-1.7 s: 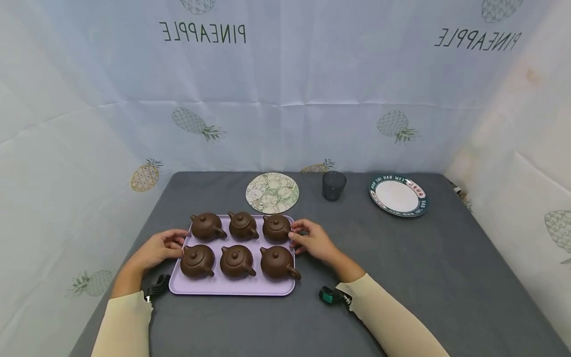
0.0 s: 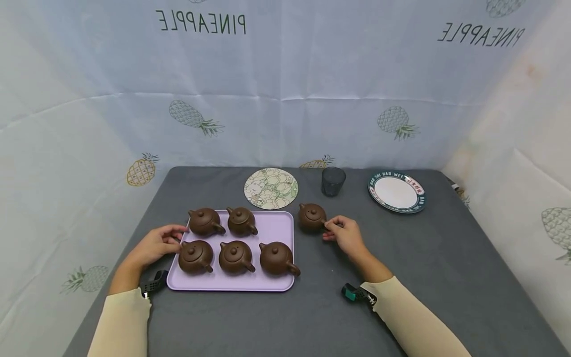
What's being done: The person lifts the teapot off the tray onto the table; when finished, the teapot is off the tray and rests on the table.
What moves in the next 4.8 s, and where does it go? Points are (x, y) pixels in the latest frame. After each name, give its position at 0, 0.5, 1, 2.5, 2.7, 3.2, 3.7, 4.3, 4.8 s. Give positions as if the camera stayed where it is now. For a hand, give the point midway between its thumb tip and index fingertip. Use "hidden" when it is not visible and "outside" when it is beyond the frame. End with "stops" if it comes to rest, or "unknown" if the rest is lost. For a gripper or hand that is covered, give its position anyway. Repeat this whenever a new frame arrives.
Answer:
brown clay teapot: (277, 258) (277, 258) (277, 258) (276, 257) (279, 257) (312, 219) (344, 203) (347, 214) (346, 217)
right hand: (326, 227) (329, 227) (329, 224) (291, 272) (295, 269) (330, 232) (361, 216) (363, 226) (363, 228)

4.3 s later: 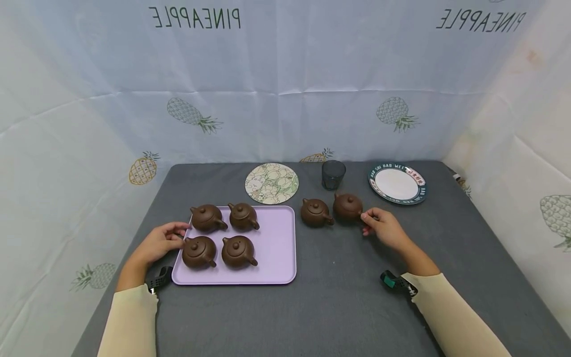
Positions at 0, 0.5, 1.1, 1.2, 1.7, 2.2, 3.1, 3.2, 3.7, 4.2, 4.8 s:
brown clay teapot: (243, 217) (243, 217) (243, 217) (243, 217) (243, 217) (243, 217) (245, 218) (246, 217) (265, 200) (313, 188) (359, 192)
right hand: (364, 219) (363, 221) (355, 207) (344, 205) (283, 213) (255, 221) (255, 226) (257, 225) (278, 210) (329, 199) (378, 203)

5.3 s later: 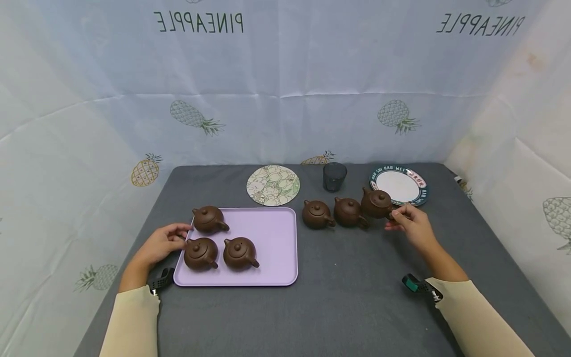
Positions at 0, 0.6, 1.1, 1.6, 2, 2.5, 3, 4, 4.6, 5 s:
brown clay teapot: (377, 203) (383, 214) stops
brown clay teapot: (239, 254) (239, 254) (239, 254) (239, 254) (239, 254) (239, 254) (239, 254) (240, 256) (265, 243) (289, 239)
right hand: (395, 215) (400, 223) (402, 222) (385, 213) (328, 227) (279, 251) (252, 268) (254, 268) (281, 255) (309, 251)

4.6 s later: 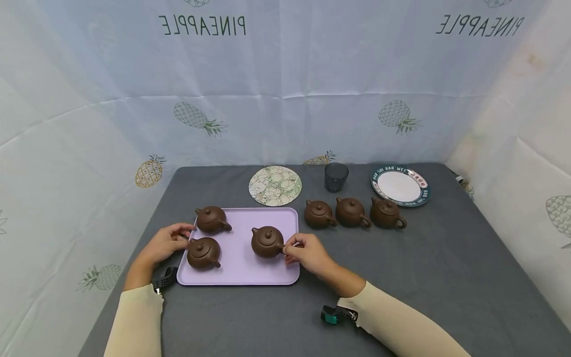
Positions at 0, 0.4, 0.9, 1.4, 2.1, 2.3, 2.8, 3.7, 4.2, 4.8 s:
brown clay teapot: (267, 242) (291, 238) (316, 247) (320, 251) stops
brown clay teapot: (211, 219) (211, 219) (211, 219) (211, 219) (211, 219) (211, 219) (211, 219) (212, 220) (214, 221) (235, 219)
right hand: (283, 254) (311, 249) (336, 259) (340, 262) (338, 244) (326, 233) (261, 229) (222, 228) (224, 229) (246, 227)

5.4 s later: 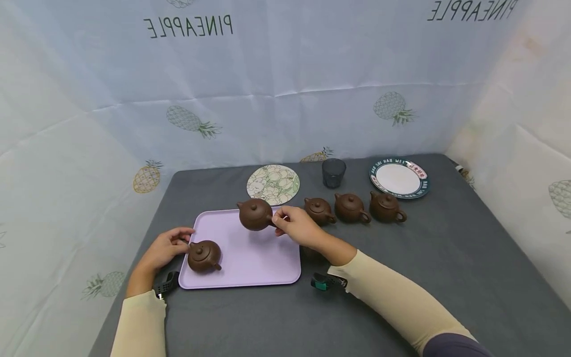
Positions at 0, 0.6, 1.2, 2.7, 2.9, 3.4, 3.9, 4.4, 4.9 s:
brown clay teapot: (255, 214) (294, 223) (340, 226) (356, 242) stops
right hand: (273, 223) (317, 231) (364, 240) (379, 254) (382, 250) (341, 245) (266, 273) (216, 274) (211, 271)

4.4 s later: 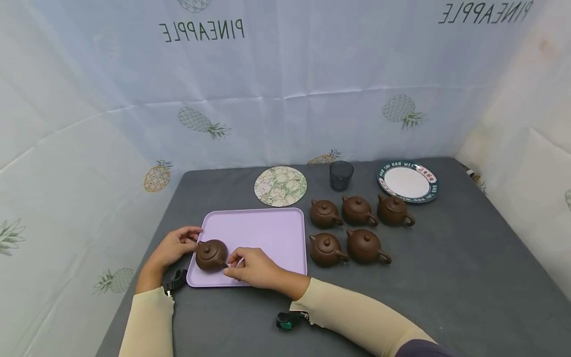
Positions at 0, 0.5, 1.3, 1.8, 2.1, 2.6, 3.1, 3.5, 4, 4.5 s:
brown clay teapot: (211, 255) (212, 255) (215, 259) (227, 254) (243, 241) (290, 233) (342, 224) (377, 223) (403, 234) (406, 247)
right hand: (224, 273) (219, 270) (225, 269) (242, 261) (260, 249) (310, 238) (364, 229) (399, 233) (429, 248) (431, 257)

